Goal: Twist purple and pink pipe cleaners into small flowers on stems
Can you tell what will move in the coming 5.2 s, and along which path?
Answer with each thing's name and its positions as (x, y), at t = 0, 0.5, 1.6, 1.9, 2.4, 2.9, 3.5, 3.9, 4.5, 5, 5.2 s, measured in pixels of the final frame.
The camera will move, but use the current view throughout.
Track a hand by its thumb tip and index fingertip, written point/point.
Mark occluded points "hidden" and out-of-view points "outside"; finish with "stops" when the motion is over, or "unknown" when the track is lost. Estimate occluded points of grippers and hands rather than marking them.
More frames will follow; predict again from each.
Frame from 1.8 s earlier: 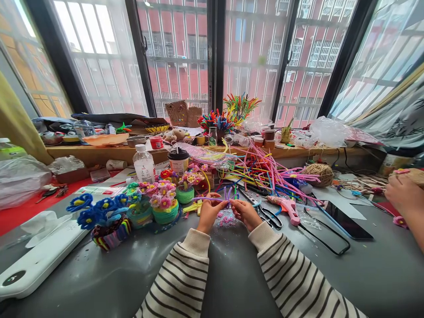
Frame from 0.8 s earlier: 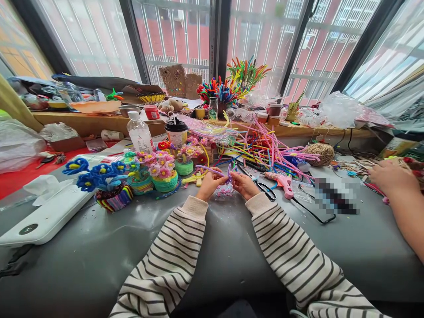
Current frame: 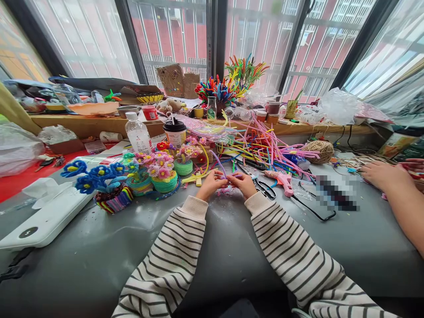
left hand: (229, 181)/(222, 175) (228, 184)/(224, 176) (229, 189)/(226, 187) (230, 185)/(225, 182) (230, 188)/(226, 183) (229, 184)/(223, 181) (225, 175)/(221, 176) (227, 179)/(225, 179) (224, 176)/(221, 177) stops

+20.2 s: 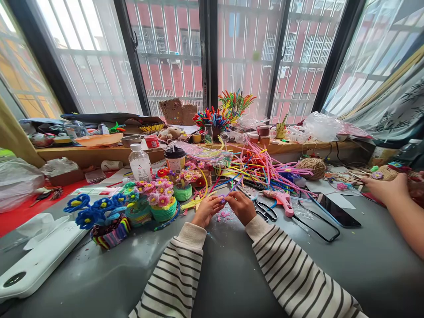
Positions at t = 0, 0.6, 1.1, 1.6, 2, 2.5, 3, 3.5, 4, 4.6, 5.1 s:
left hand: (223, 198)/(220, 198) (224, 197)/(218, 189) (224, 197)/(219, 190) (227, 199)/(226, 194) (220, 194)/(211, 189) (221, 196)/(214, 191) (222, 196)/(216, 193) (228, 200)/(224, 196) (229, 203)/(222, 196) (230, 208)/(222, 200) (225, 198)/(221, 197)
right hand: (228, 200)/(224, 199) (228, 199)/(226, 201) (227, 198)/(227, 201) (228, 197)/(228, 201) (228, 200)/(223, 195) (226, 199)/(224, 199) (227, 196)/(228, 199) (230, 197)/(234, 202) (230, 198)/(232, 203) (228, 202)/(231, 207) (227, 198)/(228, 202)

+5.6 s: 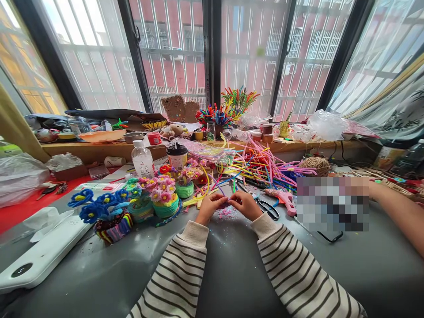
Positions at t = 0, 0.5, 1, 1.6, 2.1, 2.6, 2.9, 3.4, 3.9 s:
purple pipe cleaner: (226, 198) (228, 196) (225, 197) (225, 196) (224, 194) (226, 189) (221, 184) (221, 184) (224, 183)
left hand: (229, 199)/(226, 200) (230, 199)/(226, 199) (230, 200)/(225, 198) (226, 194)/(225, 195) (226, 196)/(224, 194) (227, 190)/(225, 203) (220, 186)/(222, 197) stops
right hand: (228, 201)/(230, 204) (231, 196)/(232, 202) (228, 197)/(230, 201) (227, 198)/(228, 204) (228, 196)/(228, 201) (228, 191)/(225, 199) (223, 187)/(220, 196) (225, 187)/(222, 198) (229, 186)/(229, 198)

